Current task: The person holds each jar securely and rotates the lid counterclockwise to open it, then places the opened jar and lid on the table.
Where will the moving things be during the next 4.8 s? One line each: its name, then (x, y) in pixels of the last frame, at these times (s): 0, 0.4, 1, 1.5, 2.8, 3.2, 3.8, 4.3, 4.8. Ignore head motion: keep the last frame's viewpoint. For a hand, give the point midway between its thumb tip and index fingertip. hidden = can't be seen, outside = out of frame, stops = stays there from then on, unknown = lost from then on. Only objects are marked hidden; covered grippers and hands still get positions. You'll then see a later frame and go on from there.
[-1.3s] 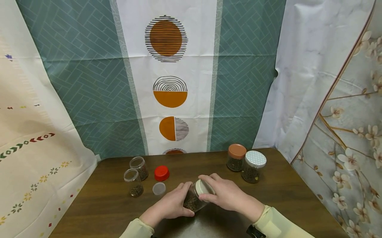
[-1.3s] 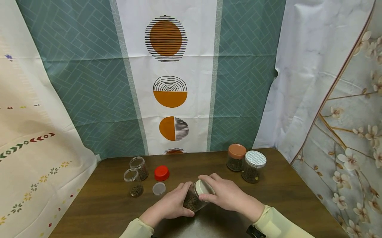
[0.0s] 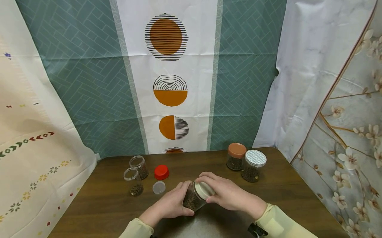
right hand: (199, 193) (196, 185) (196, 187) (197, 190) (196, 186) (196, 188) (197, 192) (196, 191) (195, 184)

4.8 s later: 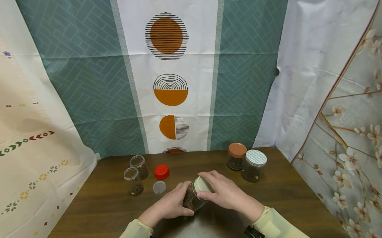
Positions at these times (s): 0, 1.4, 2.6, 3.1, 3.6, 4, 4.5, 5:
cream jar lid: (203, 186) (203, 190) (203, 189) (203, 191) (203, 191) (204, 191) (205, 190) (211, 187)
right hand: (196, 184) (197, 191) (195, 188) (196, 192) (198, 195) (200, 197) (199, 196) (204, 190)

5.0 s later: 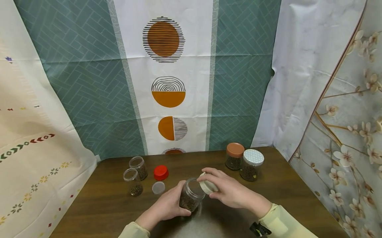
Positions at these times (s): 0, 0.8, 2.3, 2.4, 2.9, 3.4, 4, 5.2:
clear glass jar of dried herbs: (192, 196) (190, 194) (188, 185) (188, 185) (187, 186) (187, 185) (186, 179) (185, 169)
cream jar lid: (208, 186) (215, 190) (213, 189) (212, 189) (211, 189) (211, 187) (210, 182) (206, 174)
left hand: (188, 199) (187, 199) (185, 190) (185, 190) (185, 191) (186, 186) (184, 180) (183, 170)
right hand: (202, 189) (208, 189) (207, 190) (207, 191) (206, 191) (210, 194) (208, 191) (204, 182)

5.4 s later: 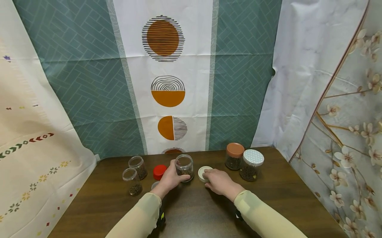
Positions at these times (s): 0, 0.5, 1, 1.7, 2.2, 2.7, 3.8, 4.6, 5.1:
left hand: (182, 169) (182, 168) (182, 167) (182, 167) (182, 167) (177, 170) (184, 190) (192, 190) unknown
right hand: (203, 182) (203, 181) (203, 181) (203, 180) (204, 179) (200, 181) (211, 188) (227, 179) (239, 171)

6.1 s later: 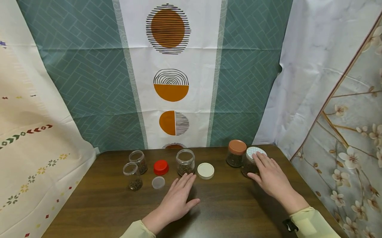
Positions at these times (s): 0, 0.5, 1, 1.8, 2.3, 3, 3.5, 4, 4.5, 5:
jar with white patterned lid: (252, 163) (251, 163) (250, 165) (243, 168) (234, 172) (222, 177) (216, 179) (212, 181) (204, 183) (193, 185)
left hand: (195, 188) (195, 189) (195, 190) (194, 191) (194, 190) (192, 189) (190, 189) (190, 189) (188, 186) (185, 184)
right hand: (250, 166) (249, 166) (248, 168) (241, 171) (232, 175) (221, 182) (215, 185) (211, 187) (202, 189) (190, 191)

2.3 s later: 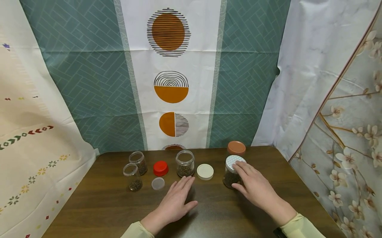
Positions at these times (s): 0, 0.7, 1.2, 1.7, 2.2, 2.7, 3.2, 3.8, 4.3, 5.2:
jar with white patterned lid: (233, 172) (222, 177) (216, 180) (211, 181) (204, 183) (192, 185) (188, 186) stops
left hand: (194, 191) (191, 189) (190, 189) (190, 189) (188, 187) stops
right hand: (232, 175) (220, 182) (214, 185) (210, 187) (202, 189) (190, 191) (184, 193) (183, 194) (188, 190) (194, 189)

